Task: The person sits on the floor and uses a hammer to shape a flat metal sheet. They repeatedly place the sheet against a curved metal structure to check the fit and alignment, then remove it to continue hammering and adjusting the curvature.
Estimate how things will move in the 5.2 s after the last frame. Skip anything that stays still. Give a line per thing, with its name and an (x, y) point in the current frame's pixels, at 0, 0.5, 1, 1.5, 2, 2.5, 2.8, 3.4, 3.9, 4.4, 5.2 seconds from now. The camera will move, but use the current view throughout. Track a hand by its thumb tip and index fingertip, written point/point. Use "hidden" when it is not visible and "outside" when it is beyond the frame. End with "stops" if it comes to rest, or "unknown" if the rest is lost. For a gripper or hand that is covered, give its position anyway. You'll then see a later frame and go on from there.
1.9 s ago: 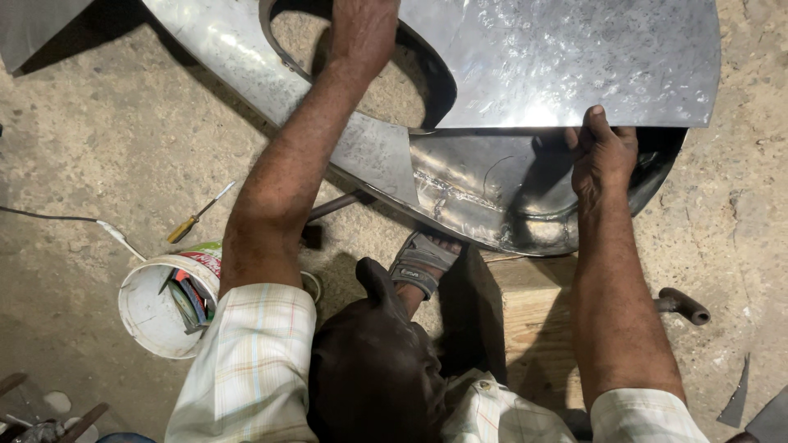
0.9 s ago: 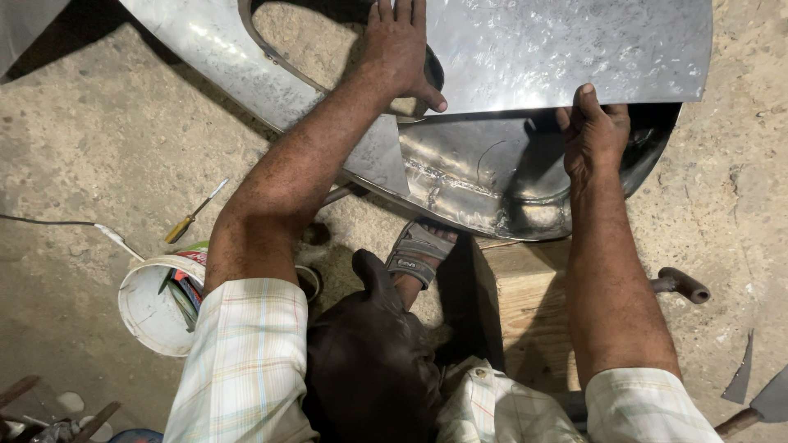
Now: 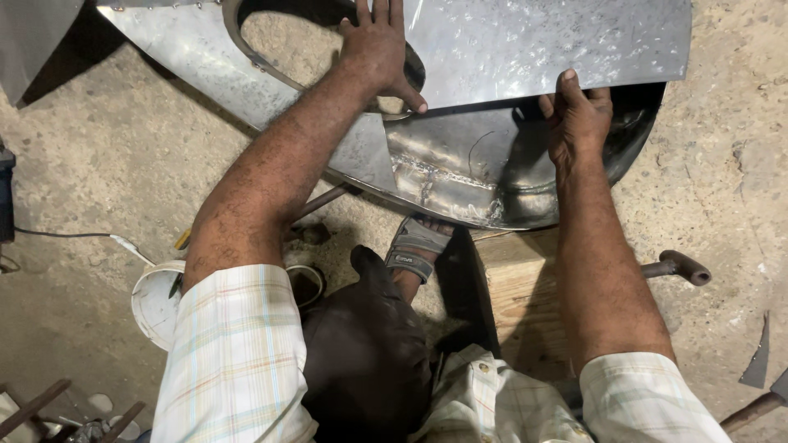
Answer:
curved-cut flat metal sheet: (548, 32) (545, 35) (536, 4) outside outside outside outside (537, 5) (546, 3) (541, 12) (541, 5)
left hand: (419, 110)/outside (417, 112)/outside (422, 107)/outside (428, 104)/outside (432, 105)/outside (432, 102)/outside (396, 26)/outside (363, 5)/(361, 5) outside/(374, 7) stops
right hand: (569, 67)/(576, 64) (567, 65)/(573, 61) (570, 64)/(573, 59) (575, 67)/(579, 67) (581, 60)/(582, 68) (591, 62)/(591, 64) (557, 66)/(544, 77) (527, 71)/(516, 84) (533, 70)/(523, 85) (529, 75)/(519, 86) (522, 73)/(518, 90)

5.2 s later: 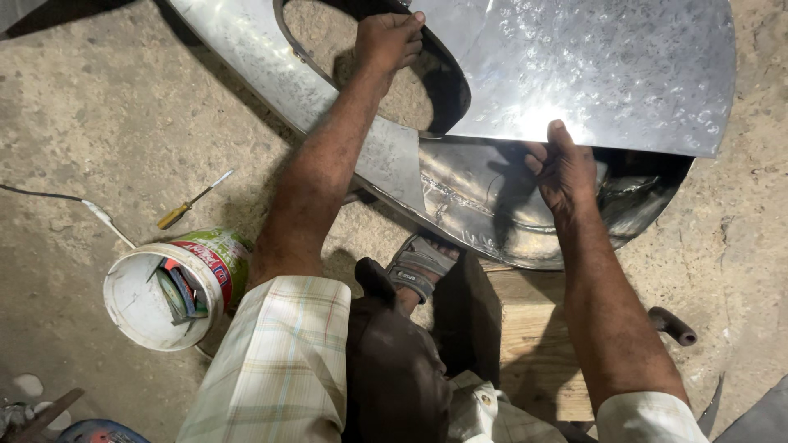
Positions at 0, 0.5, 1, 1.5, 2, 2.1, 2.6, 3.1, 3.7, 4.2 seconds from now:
curved-cut flat metal sheet: (589, 62) (584, 57) (583, 56) (586, 59) (587, 60) (587, 58) (587, 55) (582, 47) (581, 63) (581, 66)
left hand: (420, 16)/(418, 24) (421, 13)/(417, 24) (420, 15)/(416, 22) (422, 13)/(417, 19) (420, 13)/(415, 21) (421, 12)/(417, 19) (423, 11)/(420, 23) (420, 15)/(406, 11) (467, 81)/(436, 13) (432, 60)/(466, 17)

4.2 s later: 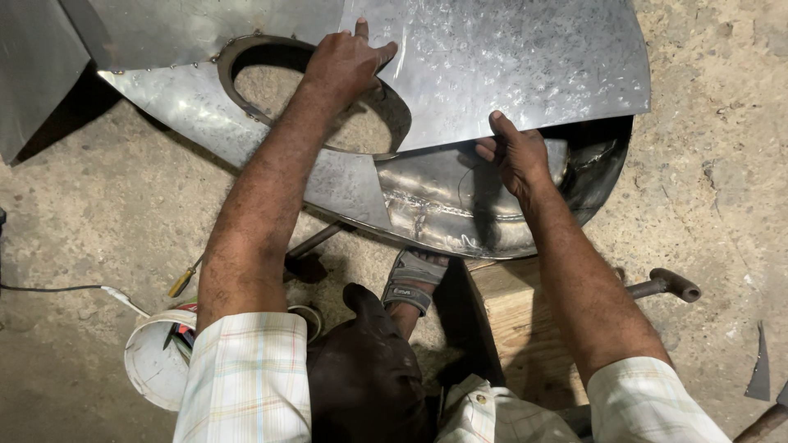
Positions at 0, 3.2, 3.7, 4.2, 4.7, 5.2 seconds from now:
curved-cut flat metal sheet: (507, 57) (431, 35) (417, 55) (481, 61) (492, 56) (497, 69)
left hand: (375, 86)/(395, 41) (360, 81)/(366, 37) (347, 75)/(359, 21) (359, 73)/(371, 20) (363, 77)/(375, 22) (363, 82)/(374, 29)
right hand: (494, 106)/(491, 122) outside unknown

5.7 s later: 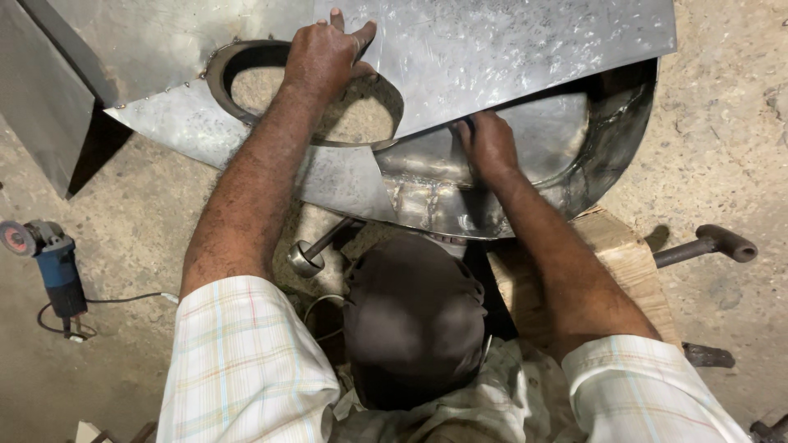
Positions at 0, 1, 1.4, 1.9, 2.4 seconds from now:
curved-cut flat metal sheet: (511, 34) (504, 48) (503, 52) (497, 56) (491, 56)
right hand: (451, 120)/(457, 115) (435, 117)/(438, 107) (433, 121)/(439, 111) (421, 108)/(431, 94) (421, 115)/(431, 95)

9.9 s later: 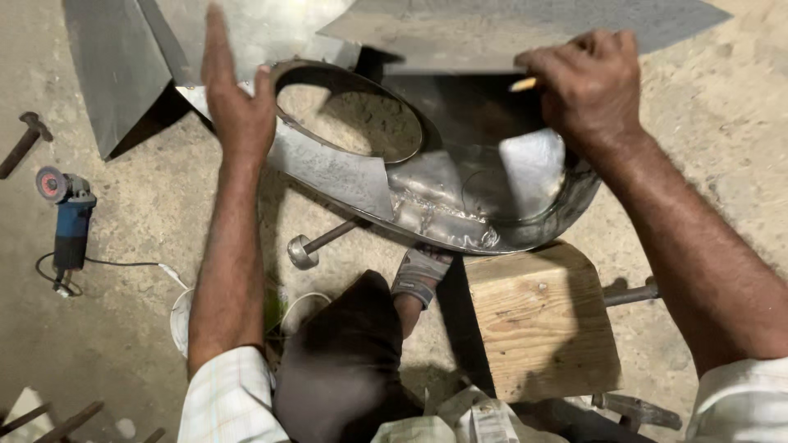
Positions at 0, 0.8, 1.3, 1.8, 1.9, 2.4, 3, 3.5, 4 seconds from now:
curved-cut flat metal sheet: (517, 27) (703, 411) (566, 357) (554, 323) (548, 327) (534, 330) (521, 330) (522, 330) (651, 361)
orange pencil: (526, 84) outside (751, 407) (690, 319) (684, 329) (669, 349) (643, 357) (641, 363) outside
left hand: (263, 75)/(226, 21) (510, 303)/(486, 247) (453, 301)/(413, 279) (462, 283)/(434, 282) (458, 288)/(429, 291) (450, 282)/(428, 281) (446, 267)/(422, 261) (453, 268)/(437, 247) (503, 291)/(487, 276)
right hand: (532, 81)/(530, 65) outside (705, 396)/(709, 374) (673, 321)/(679, 308) (667, 330)/(672, 317) (653, 342)/(655, 328) (631, 355)/(638, 342) (630, 357)/(632, 342) outside

